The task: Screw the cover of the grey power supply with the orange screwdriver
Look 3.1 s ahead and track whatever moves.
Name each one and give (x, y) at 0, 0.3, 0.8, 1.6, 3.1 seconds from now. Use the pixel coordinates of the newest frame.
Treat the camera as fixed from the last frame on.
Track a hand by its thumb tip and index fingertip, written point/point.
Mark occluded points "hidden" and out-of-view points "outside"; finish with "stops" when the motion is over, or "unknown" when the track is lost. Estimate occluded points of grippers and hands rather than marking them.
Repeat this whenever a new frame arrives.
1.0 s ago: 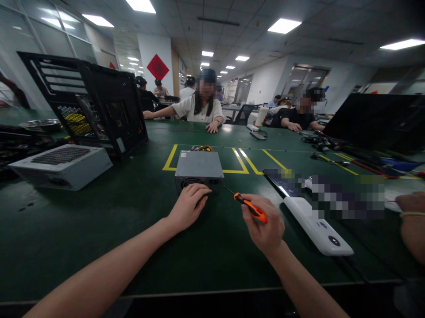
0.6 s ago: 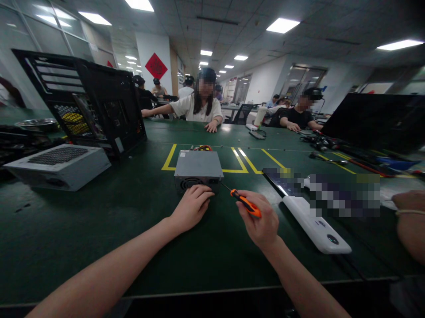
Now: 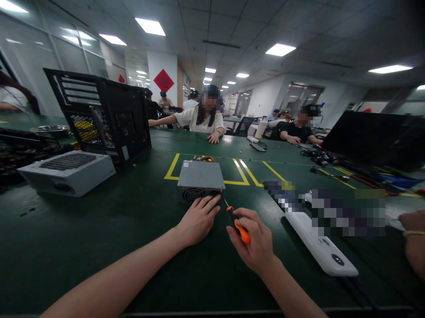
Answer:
orange and black screwdriver: (236, 221) (238, 219) (237, 213) (234, 211) (229, 204)
left hand: (213, 218)/(221, 208) (211, 216)/(220, 206) (206, 211)/(217, 198) (206, 207)/(221, 195) (205, 219)/(218, 204)
right hand: (232, 227)/(234, 223) (235, 227)/(236, 225) (239, 222)/(236, 219) (236, 221)/(234, 217) (219, 174)/(219, 171)

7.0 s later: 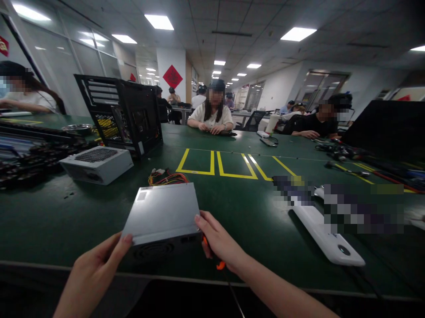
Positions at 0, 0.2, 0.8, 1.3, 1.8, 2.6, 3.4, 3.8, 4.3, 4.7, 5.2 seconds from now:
orange and black screwdriver: (218, 261) (233, 237) (241, 205) (238, 202) (237, 202) (245, 202) (244, 201) (243, 201) stops
grey power supply with coloured wires: (164, 221) (190, 203) (211, 176) (213, 176) (213, 176) (215, 175) stops
left hand: (130, 234)/(138, 233) (167, 211)/(166, 220) (194, 174)/(191, 185) (195, 170)/(193, 183) (195, 168)/(188, 182) (219, 193)/(216, 199) (225, 198)/(223, 197) (228, 202)/(224, 201) (224, 195)/(228, 193) (211, 199)/(216, 196) (215, 198)/(215, 200)
right hand: (197, 216)/(192, 215) (214, 200)/(211, 205) (229, 178)/(227, 178) (230, 176)/(229, 178) (230, 178)/(231, 182) (239, 175)/(236, 177) (234, 177)/(234, 170) stops

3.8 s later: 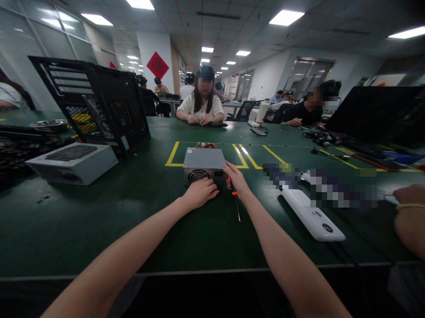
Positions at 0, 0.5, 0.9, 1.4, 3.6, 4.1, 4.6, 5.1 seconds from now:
orange and black screwdriver: (234, 191) (234, 192) (233, 192) (231, 192) (238, 238) (214, 229) (220, 208) (219, 207)
left hand: (218, 192)/(215, 192) (214, 186)/(218, 184) (201, 191)/(206, 188) (205, 190)/(206, 192) (209, 185)/(208, 192) (205, 179)/(206, 187) (202, 178)/(208, 182) (202, 179)/(208, 182)
right hand: (223, 167)/(224, 161) (223, 167)/(224, 161) (223, 168)/(224, 161) (223, 165)/(223, 162) (243, 254)/(248, 248) (216, 226)/(216, 220) (222, 206)/(220, 202) (221, 207)/(220, 203)

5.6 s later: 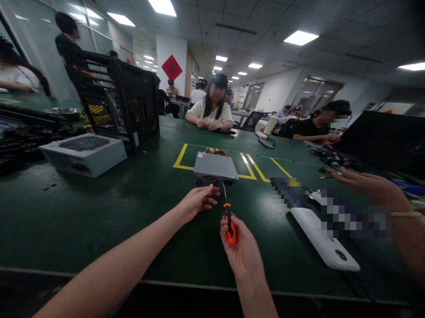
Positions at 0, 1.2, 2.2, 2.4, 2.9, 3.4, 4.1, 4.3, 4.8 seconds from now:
orange and black screwdriver: (229, 218) (234, 214) (240, 198) (238, 202) (239, 206) (238, 206) (241, 201) stops
left hand: (214, 185)/(219, 189) (211, 181)/(218, 184) (211, 190)/(218, 185) stops
right hand: (231, 217)/(231, 213) (237, 211)/(238, 209) (236, 207)/(234, 204) (233, 211)/(231, 209) (239, 213)/(238, 207) (236, 215)/(236, 209) (238, 211)/(237, 206) (239, 211)/(238, 206) (241, 211)/(241, 205)

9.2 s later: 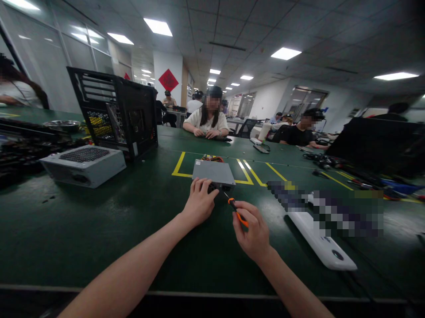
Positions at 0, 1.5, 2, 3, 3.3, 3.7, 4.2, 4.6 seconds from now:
right hand: (236, 217)/(234, 211) (229, 226)/(232, 218) (232, 222)/(235, 220) (234, 222)/(232, 228) (237, 222)/(234, 227) (242, 222)/(237, 228) stops

